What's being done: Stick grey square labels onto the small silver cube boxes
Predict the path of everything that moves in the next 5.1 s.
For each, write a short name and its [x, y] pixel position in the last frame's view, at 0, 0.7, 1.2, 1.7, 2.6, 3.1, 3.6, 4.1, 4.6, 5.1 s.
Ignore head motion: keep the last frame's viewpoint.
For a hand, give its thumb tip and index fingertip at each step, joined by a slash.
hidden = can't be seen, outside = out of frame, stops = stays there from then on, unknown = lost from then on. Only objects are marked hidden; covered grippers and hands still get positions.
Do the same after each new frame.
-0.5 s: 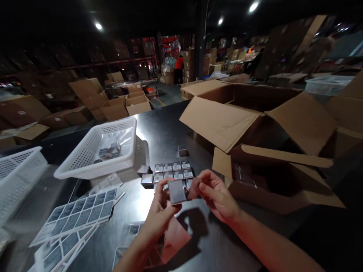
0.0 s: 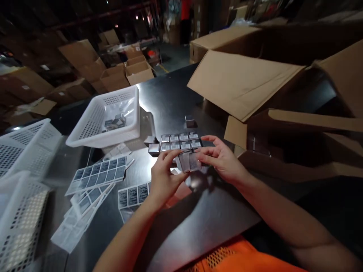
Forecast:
small silver cube box: [186, 162] [191, 165] [191, 164] [191, 165] [193, 168] [191, 168] [177, 155] [165, 151] [159, 148] [163, 142]
backing sheet of grey labels: [146, 194] [146, 194] [146, 194] [146, 194] [146, 194] [146, 194] [146, 194] [176, 185] [164, 185] [163, 189]
grey square label: [194, 161] [192, 164] [192, 164] [192, 165] [194, 169] [191, 169] hidden hidden hidden hidden
left hand: [188, 167]/[183, 152] [190, 171]/[187, 155] [189, 171]/[186, 155] [189, 171]/[187, 155] [189, 172]/[190, 158] [186, 171]/[187, 154] [177, 159]/[168, 148] [166, 151]/[157, 144] [165, 150]/[151, 141] [165, 149]/[154, 137]
right hand: [196, 155]/[201, 141] [193, 157]/[202, 143] [193, 156]/[202, 144] [193, 156]/[202, 145] [191, 166]/[202, 150] [191, 166]/[190, 150] [178, 193]/[182, 162] [184, 186]/[186, 173] [179, 179]/[176, 164] [180, 167]/[180, 155]

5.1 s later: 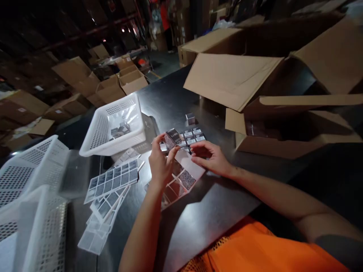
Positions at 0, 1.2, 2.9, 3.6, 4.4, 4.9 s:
small silver cube box: [172, 139] [202, 155] hidden hidden hidden hidden
backing sheet of grey labels: [179, 181] [185, 188] [185, 188] [181, 187] [184, 176] [180, 178]
left hand: [175, 145]/[163, 136] [203, 164]/[198, 142] [187, 157]/[183, 148] [177, 155]/[180, 142] [174, 152]/[173, 149] [177, 153]/[173, 161]
right hand: [191, 159]/[189, 149] [208, 164]/[200, 145] [287, 123]/[269, 119] [181, 175]/[180, 163] [186, 162]/[182, 157] [187, 164]/[185, 163]

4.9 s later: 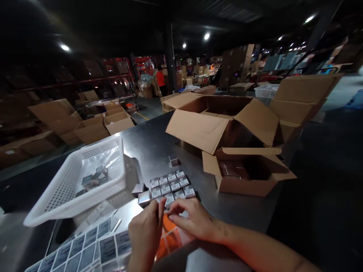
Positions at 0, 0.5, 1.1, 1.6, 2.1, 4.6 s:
small silver cube box: [189, 192] [189, 192] [186, 188] [172, 203] [179, 207] hidden
backing sheet of grey labels: [163, 239] [144, 243] [170, 269] stops
grey square label: hidden [180, 197] [191, 154] [189, 186] [179, 206] hidden
left hand: [159, 202]/[155, 214] [139, 196]/[137, 215] [167, 202]/[166, 201] [174, 214]/[168, 190] [174, 218]/[173, 195] unknown
right hand: [169, 218]/[168, 216] [181, 208]/[179, 204] [186, 194]/[192, 161] [191, 191]/[194, 186] [179, 202]/[184, 180] [193, 134]/[187, 115]

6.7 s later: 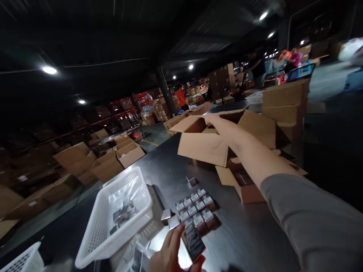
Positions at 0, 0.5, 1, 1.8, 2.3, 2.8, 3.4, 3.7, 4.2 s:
small silver cube box: hidden [182, 227] [170, 217] [176, 216] [177, 222] [193, 223] [215, 225] stops
backing sheet of grey labels: hidden [199, 267] [193, 262] [194, 262] [205, 248] [236, 270] stops
grey square label: hidden [182, 227] [170, 215] hidden hidden hidden hidden hidden hidden
grey square label: hidden hidden hidden hidden hidden [219, 195] [216, 221] [215, 221] [215, 224]

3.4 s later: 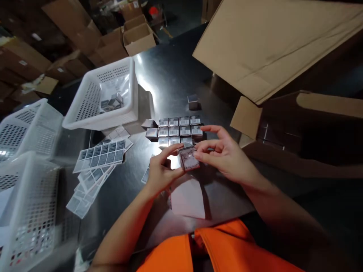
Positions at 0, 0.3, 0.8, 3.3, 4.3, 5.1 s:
backing sheet of grey labels: [184, 196] [184, 196] [184, 196] hidden [157, 180] [162, 190]
left hand: [187, 166]/[182, 146] [187, 165]/[182, 146] [187, 165]/[182, 146] [156, 163]/[157, 144] [151, 151]/[154, 150] [153, 152]/[163, 157]
right hand: [193, 153]/[198, 131] [192, 152]/[200, 131] [191, 152]/[200, 132] [313, 145]/[318, 139] [162, 169]/[160, 164] [188, 149]/[178, 123]

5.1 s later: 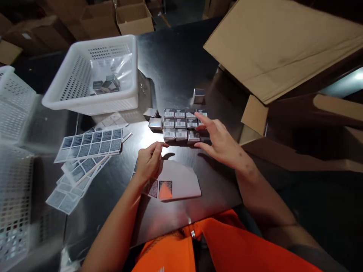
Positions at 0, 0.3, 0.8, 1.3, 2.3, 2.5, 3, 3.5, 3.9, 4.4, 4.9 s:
small silver cube box: [193, 136] [194, 141] [180, 152] [185, 156] [183, 155] [182, 155] [159, 139] [154, 137] [163, 141] [181, 156] [181, 156]
backing sheet of grey labels: [171, 181] [181, 189] [181, 189] [181, 189] [181, 189] [181, 189] [167, 181] [160, 176] [185, 195] stops
grey square label: [198, 115] [192, 121] [196, 141] [186, 155] [184, 155] [183, 155] [159, 138] [154, 135] [158, 144] hidden hidden
grey square label: [166, 190] [166, 190] [166, 190] [166, 190] [166, 190] [166, 190] [171, 177] [166, 156] [173, 155] [186, 155] [185, 154]
left hand: [162, 143]/[168, 149] [175, 150]/[173, 149] [183, 160]/[177, 142] [179, 160]/[180, 144] [180, 160]/[179, 145] [181, 161]/[180, 145] [163, 147]/[151, 133] [160, 144]/[146, 131] [166, 151]/[157, 134] [177, 165]/[177, 144] [177, 165]/[176, 144]
right hand: [197, 141]/[194, 114] [198, 142]/[192, 121] [200, 153]/[205, 141] [189, 151]/[191, 132] [187, 152]/[193, 132] [186, 151]/[194, 132] [170, 185]/[168, 165] [174, 169]/[171, 170] [197, 165]/[199, 162] [189, 151]/[194, 130] [187, 153]/[197, 132]

